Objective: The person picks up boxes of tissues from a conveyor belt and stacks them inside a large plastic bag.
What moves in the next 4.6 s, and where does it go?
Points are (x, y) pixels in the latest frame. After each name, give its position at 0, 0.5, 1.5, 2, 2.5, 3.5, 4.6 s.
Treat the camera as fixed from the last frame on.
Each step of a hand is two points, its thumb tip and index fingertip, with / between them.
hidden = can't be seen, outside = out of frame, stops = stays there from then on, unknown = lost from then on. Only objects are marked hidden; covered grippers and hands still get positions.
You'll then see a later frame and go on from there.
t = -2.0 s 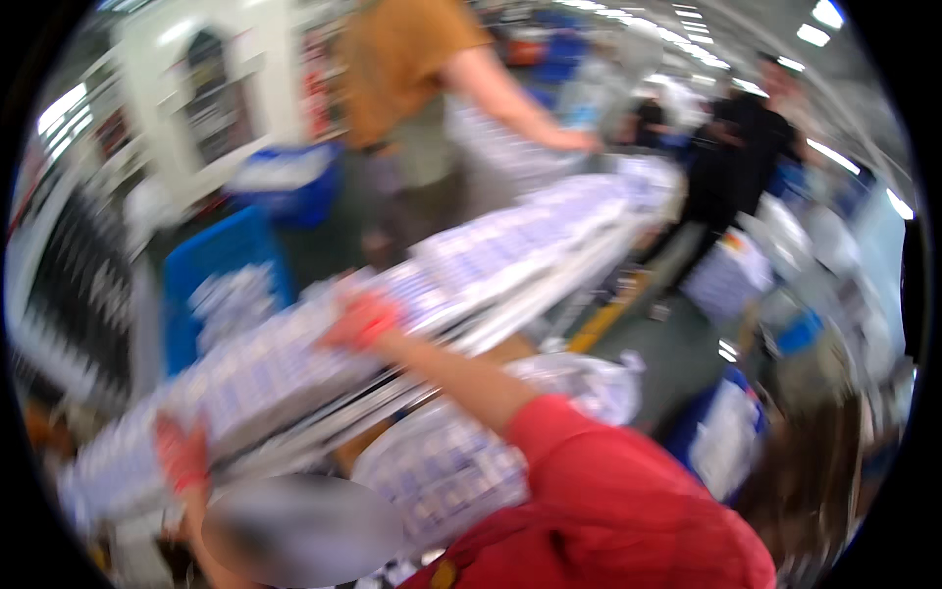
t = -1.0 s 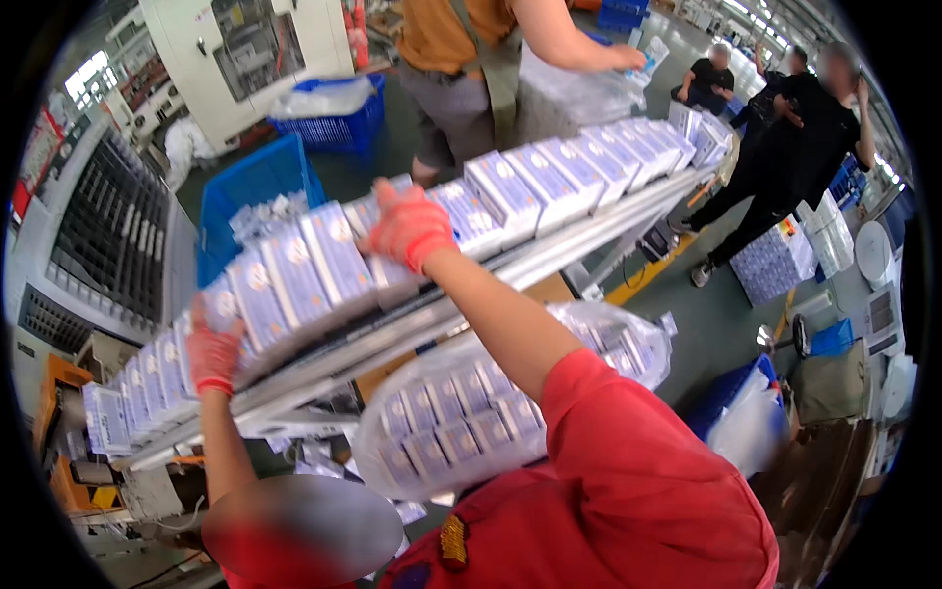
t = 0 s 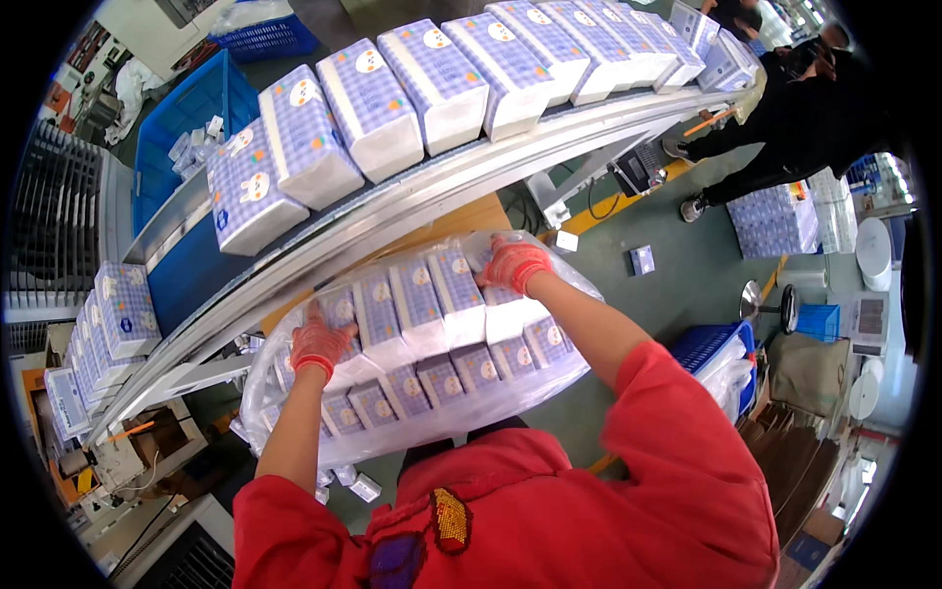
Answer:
row of lavender tissue packs: (417, 306) (426, 313) (436, 317) (447, 318) (400, 348) (374, 354) (374, 354)
short row of lavender tissue packs: hidden hidden hidden hidden (102, 335) (137, 277) (371, 394)
left hand: (352, 333)/(306, 300) (368, 365)/(298, 343) (349, 359)/(296, 343) (389, 349)/(333, 330) (338, 342)/(311, 318) (145, 289)/(124, 290) (380, 403)/(304, 369)
right hand: (484, 284)/(500, 243) (505, 310)/(535, 260) (545, 316)/(557, 278) (544, 278)/(563, 265) (348, 276)/(337, 229) (209, 192)/(260, 118) (437, 366)/(485, 298)

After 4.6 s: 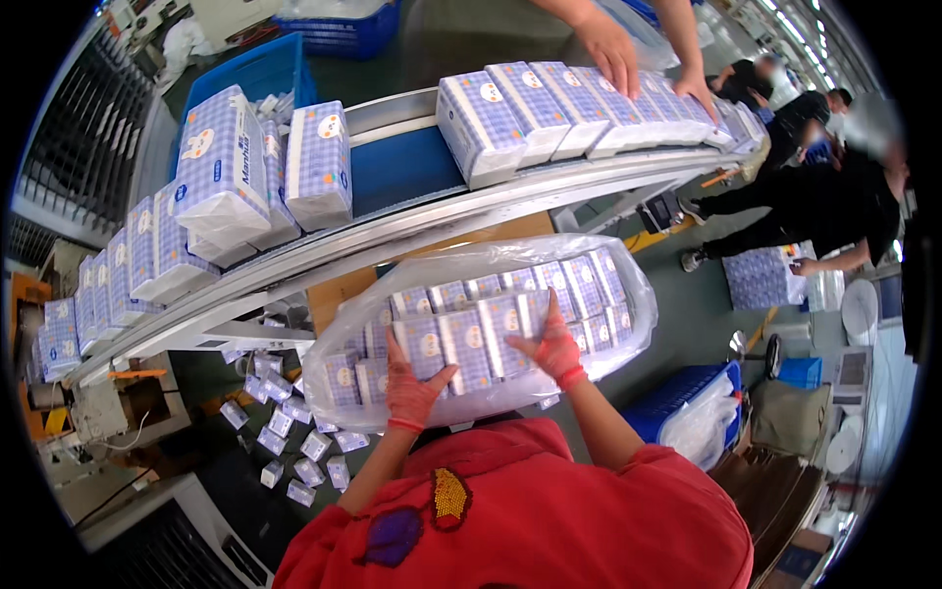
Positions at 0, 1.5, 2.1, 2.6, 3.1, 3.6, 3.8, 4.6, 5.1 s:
large clear plastic bag: (483, 331) (478, 335) (487, 332) (488, 338) (470, 336) (478, 334) (473, 334) (464, 340) (461, 342)
lavender checked tissue pack: hidden (330, 317) (360, 329) (359, 335) hidden hidden hidden hidden hidden
lavender checked tissue pack: hidden (521, 335) (521, 335) (520, 325) (344, 313) (332, 317) (328, 318) (319, 324) (333, 339)
left hand: (452, 373)/(381, 329) (307, 287)/(342, 287) (338, 277)/(361, 283) (335, 281)/(350, 295) (312, 307)/(328, 303) (305, 317)/(323, 305) (333, 334)/(318, 313) (309, 318)/(306, 315) (310, 320)/(308, 315)
right hand: (510, 342)/(556, 289) (341, 320)/(357, 285) (380, 334)/(405, 298) (502, 351)/(544, 313) (346, 346)/(379, 286) (332, 356)/(323, 303) (333, 360)/(322, 308) (327, 363)/(328, 323) (325, 339)/(331, 326)

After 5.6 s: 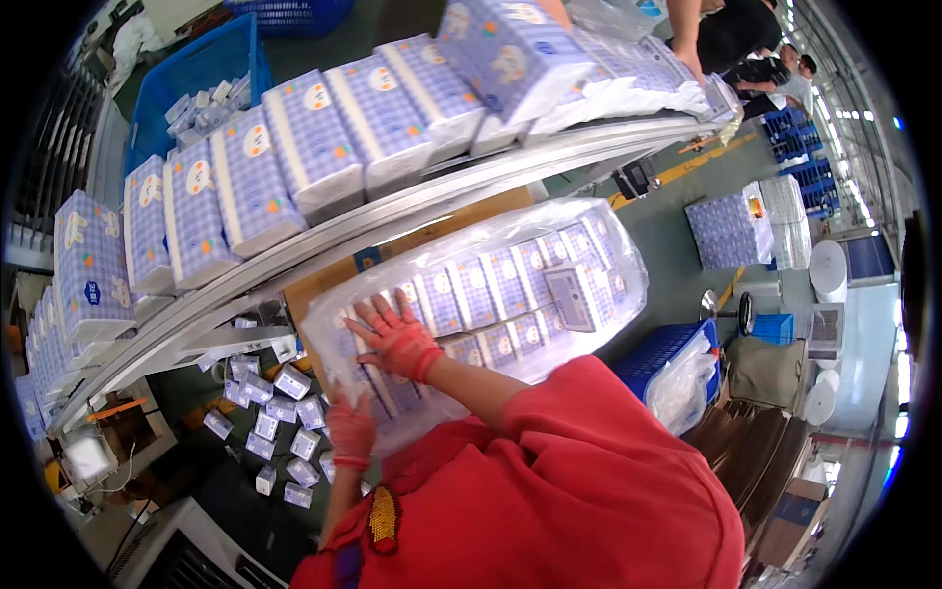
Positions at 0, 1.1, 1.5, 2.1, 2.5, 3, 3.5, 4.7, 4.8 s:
large clear plastic bag: (478, 317) (474, 308) (463, 302) (444, 315) (479, 305) (471, 307) (456, 299) (473, 302) (484, 302)
lavender checked tissue pack: (580, 296) (639, 235) (657, 237) hidden hidden hidden hidden hidden hidden
left hand: (365, 394)/(338, 381) (492, 306)/(456, 284) (333, 377)/(293, 377) (337, 409)/(337, 406) (367, 408)/(344, 384) (304, 416)/(303, 413) (352, 377)/(338, 355) (571, 256)/(565, 226) (576, 259)/(570, 230)
right hand: (361, 360)/(349, 319) (638, 249)/(636, 228) (661, 250)/(646, 214) (586, 55)/outside (585, 275)/(593, 261) (621, 252)/(622, 234) (471, 311)/(466, 280) (599, 241)/(600, 241) (613, 244)/(616, 245)

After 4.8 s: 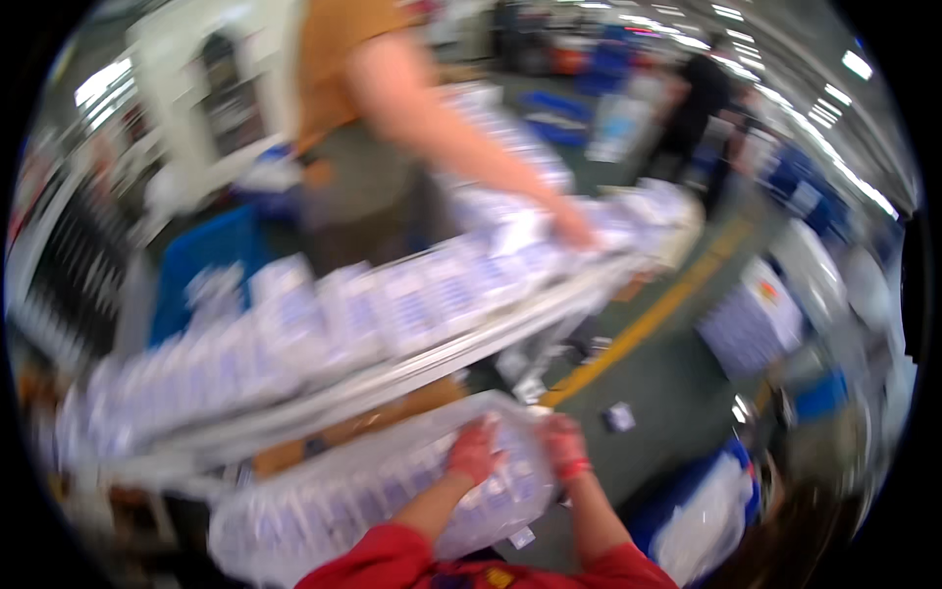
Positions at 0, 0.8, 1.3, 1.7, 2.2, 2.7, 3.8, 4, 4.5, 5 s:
lavender checked tissue pack: (287, 306) (167, 362) (169, 378) (125, 299) hidden hidden hidden hidden hidden hidden
lavender checked tissue pack: hidden (369, 274) (291, 263) (182, 210) (263, 227) (288, 232) stops
lavender checked tissue pack: hidden hidden hidden (384, 295) (425, 287) (398, 287) hidden hidden hidden hidden
long row of lavender tissue packs: hidden hidden (197, 380) (197, 380) (249, 354) (252, 347) (283, 332) (283, 329) (332, 306) (375, 294)
left hand: (500, 447)/(492, 419) (151, 380)/(116, 362) (143, 387)/(118, 376) (164, 399)/(150, 388) (168, 385)/(152, 366) (163, 390)/(143, 377) (206, 378)/(165, 351) (209, 373)/(172, 339) (238, 353)/(214, 318) (262, 345)/(231, 305)
right hand: (529, 430)/(534, 430) (368, 302)/(375, 235) (299, 293)/(311, 213) (383, 295)/(384, 271) (421, 288)/(440, 257) (396, 301)/(403, 270) (394, 296)/(428, 235) (389, 297)/(415, 240) (415, 282)/(423, 237) (459, 265)/(465, 221)

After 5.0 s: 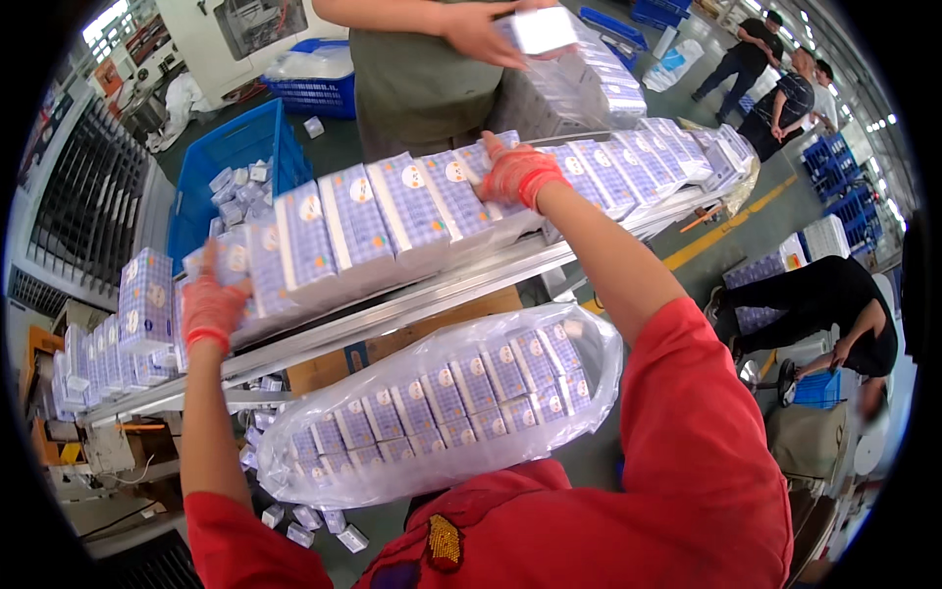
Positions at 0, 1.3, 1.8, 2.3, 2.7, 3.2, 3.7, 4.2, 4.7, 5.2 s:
long row of lavender tissue packs: (365, 228) (449, 446) (461, 418) (444, 418) (434, 420) (468, 409) (468, 409) (468, 409) (465, 425) (470, 429)
lavender checked tissue pack: hidden (522, 423) (473, 437) (475, 434) (431, 411) (153, 177) hidden hidden hidden hidden
lavender checked tissue pack: hidden (341, 523) (332, 497) (332, 497) (332, 497) (349, 485) hidden hidden hidden hidden
lavender checked tissue pack: (146, 299) (146, 299) (146, 299) (146, 299) (146, 299) (436, 145) (150, 39) hidden hidden hidden
lavender checked tissue pack: hidden hidden (88, 379) (88, 379) (88, 379) (88, 379) (88, 379) (61, 253) hidden hidden
lavender checked tissue pack: hidden hidden (526, 343) (526, 343) (526, 343) (526, 343) (526, 343) (526, 343) (526, 343) (485, 357)
left hand: (241, 285)/(207, 241) (450, 462)/(400, 425) (449, 460)/(396, 427) (415, 451)/(369, 425) (387, 493)/(363, 455) (363, 499)/(345, 460) (77, 283)/(39, 270) (164, 274)/(132, 237) (422, 467)/(382, 425) (475, 387)/(458, 341)
right hand: (479, 190)/(495, 133) (518, 407)/(529, 369) (513, 414)/(531, 368) (492, 415)/(501, 382) (441, 468)/(453, 378) (342, 202)/(375, 113) unknown

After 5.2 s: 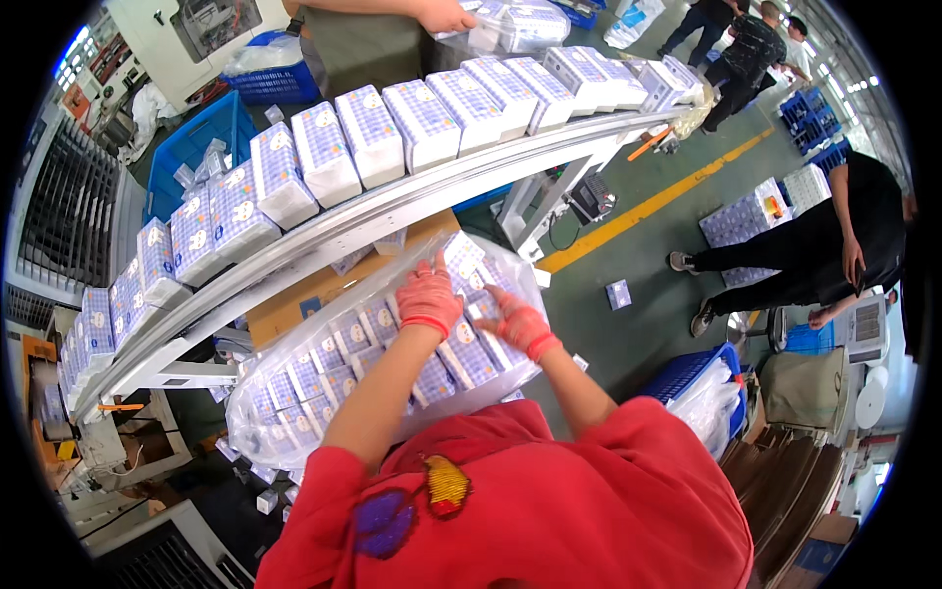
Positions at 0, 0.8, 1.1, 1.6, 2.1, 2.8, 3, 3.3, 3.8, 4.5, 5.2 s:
large clear plastic bag: (390, 350) (369, 375) (367, 389) (367, 389) (338, 413) (372, 390) (372, 390) (372, 390) (372, 390) (393, 383) (311, 420)
long row of lavender tissue packs: (456, 353) (400, 379) (386, 380) (397, 412) (370, 417) (330, 431) (314, 436) stops
lavender checked tissue pack: (459, 262) (290, 423) hidden hidden hidden hidden hidden hidden hidden hidden hidden
lavender checked tissue pack: hidden (105, 318) (105, 318) (105, 318) (105, 318) (71, 213) (97, 232) hidden hidden hidden hidden
row of four lavender tissue packs: hidden hidden hidden hidden (75, 371) (84, 354) (98, 341) (103, 334) (199, 434) (294, 435) (270, 446)
left hand: (454, 295)/(433, 251) (294, 447)/(271, 422) (311, 400)/(283, 388) (365, 450)/(327, 428) (270, 468)/(274, 450) (82, 359)/(78, 352) (88, 347)/(82, 346) (96, 337)/(83, 328) (226, 466)/(159, 436) (277, 457)/(274, 451) (139, 315)/(132, 302)
right hand: (475, 323)/(487, 284) (536, 361)/(531, 333) (448, 345)/(477, 287) (450, 380)/(453, 333) (331, 448)/(328, 427) (89, 252)/(115, 207) (116, 325)/(135, 286) (103, 322)/(130, 260) (257, 443)/(278, 370) (257, 474)/(253, 447) (229, 195)/(266, 165)

